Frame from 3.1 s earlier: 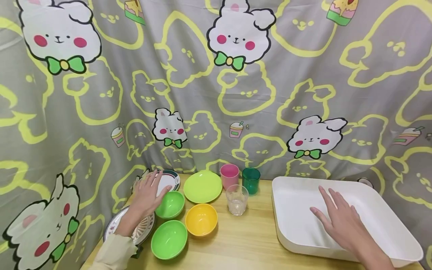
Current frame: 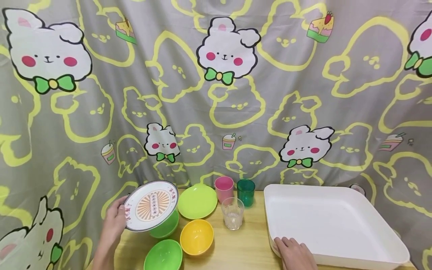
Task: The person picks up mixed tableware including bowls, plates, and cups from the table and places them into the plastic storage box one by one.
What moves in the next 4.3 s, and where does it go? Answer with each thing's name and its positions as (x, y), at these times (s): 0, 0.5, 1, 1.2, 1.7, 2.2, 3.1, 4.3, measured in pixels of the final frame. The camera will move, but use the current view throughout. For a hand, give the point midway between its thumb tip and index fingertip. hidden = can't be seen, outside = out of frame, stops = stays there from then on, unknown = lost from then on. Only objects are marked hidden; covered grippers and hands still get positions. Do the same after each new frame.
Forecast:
white plate with orange sunburst: (152, 205) (183, 198) (210, 199) (215, 201) (221, 203) (231, 202) (240, 204) (305, 210)
left hand: (122, 203) (154, 196) (184, 193) (189, 194) (197, 196) (206, 196) (217, 198) (155, 195)

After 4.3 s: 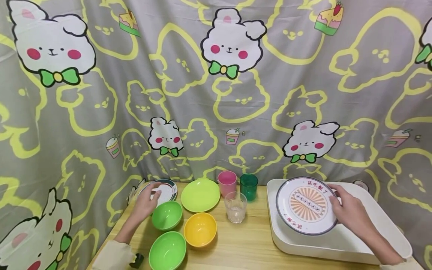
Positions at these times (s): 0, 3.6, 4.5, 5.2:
white plate with orange sunburst: (308, 205) (340, 222) stops
white plate with teal rim: (162, 194) (145, 180) (172, 174) (194, 170)
left hand: (160, 188) (121, 188) (145, 177) (164, 176)
right hand: (333, 191) (364, 197) (350, 181) (330, 175)

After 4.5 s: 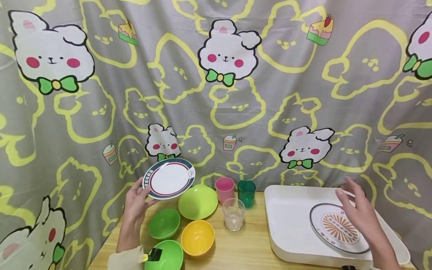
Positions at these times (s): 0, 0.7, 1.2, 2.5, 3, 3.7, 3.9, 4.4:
white plate with teal rim: (169, 178) (187, 179) (200, 182) (237, 203) (239, 201) (275, 196) (294, 197) (327, 207)
left hand: (142, 184) (161, 182) (175, 183) (213, 193) (217, 193) (213, 199) (205, 198) (194, 189)
right hand: (346, 186) (326, 180) (301, 183) (259, 196) (263, 198) (299, 188) (318, 189) (349, 193)

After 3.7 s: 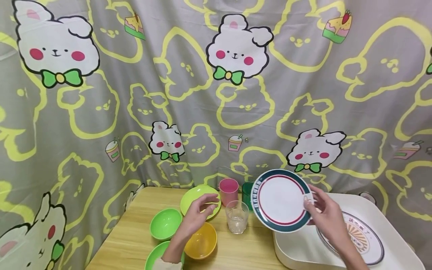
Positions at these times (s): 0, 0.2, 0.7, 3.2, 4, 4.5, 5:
white plate with teal rim: (282, 200) (302, 202) (336, 214) hidden (352, 237) stops
lime green plate: (198, 200) (198, 200) (198, 200) (202, 203) (195, 200) (193, 194) (198, 188)
left hand: (217, 201) (209, 200) (197, 190) (183, 187) (173, 191) (170, 191) (173, 184)
right hand: (308, 194) (329, 195) (361, 201) unknown

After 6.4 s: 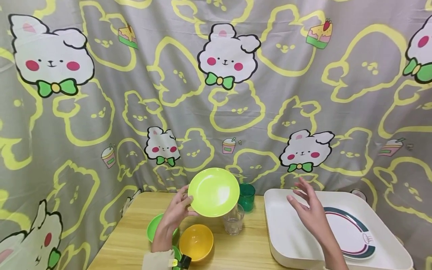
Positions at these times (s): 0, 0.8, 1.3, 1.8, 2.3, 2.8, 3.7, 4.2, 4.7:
lime green plate: (213, 192) (226, 198) (229, 200) (234, 204) (236, 204) (246, 201) (311, 203) (330, 211) (339, 219)
small green bowl: (156, 227) (156, 227) (156, 227) (156, 227) (156, 227) (156, 227) (156, 227) (156, 227) (166, 225)
left hand: (194, 192) (205, 197) (209, 197) (215, 199) (216, 200) (217, 199) (179, 207) (167, 210) (163, 216)
right hand: (295, 186) (266, 191) (253, 198) (255, 202) (257, 201) (270, 196) (331, 190) (344, 192) (356, 199)

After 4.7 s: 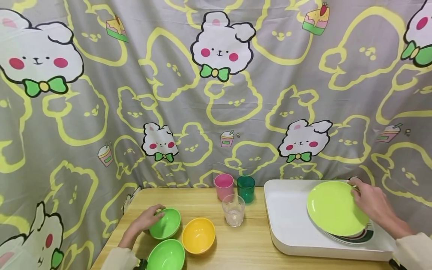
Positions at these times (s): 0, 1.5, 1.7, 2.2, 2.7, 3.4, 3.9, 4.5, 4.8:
lime green plate: (338, 208) (342, 220) stops
small green bowl: (165, 224) (159, 214) (159, 210) (164, 204) (172, 197) (186, 193) (202, 193) (216, 198) (223, 200)
left hand: (164, 213) (151, 210) (150, 207) (154, 200) (160, 193) (176, 189) (192, 188) (205, 192) (212, 192)
right hand: (354, 188) (359, 204) (352, 200) (336, 189) (316, 184) (290, 181) (276, 181) (254, 189) (247, 191)

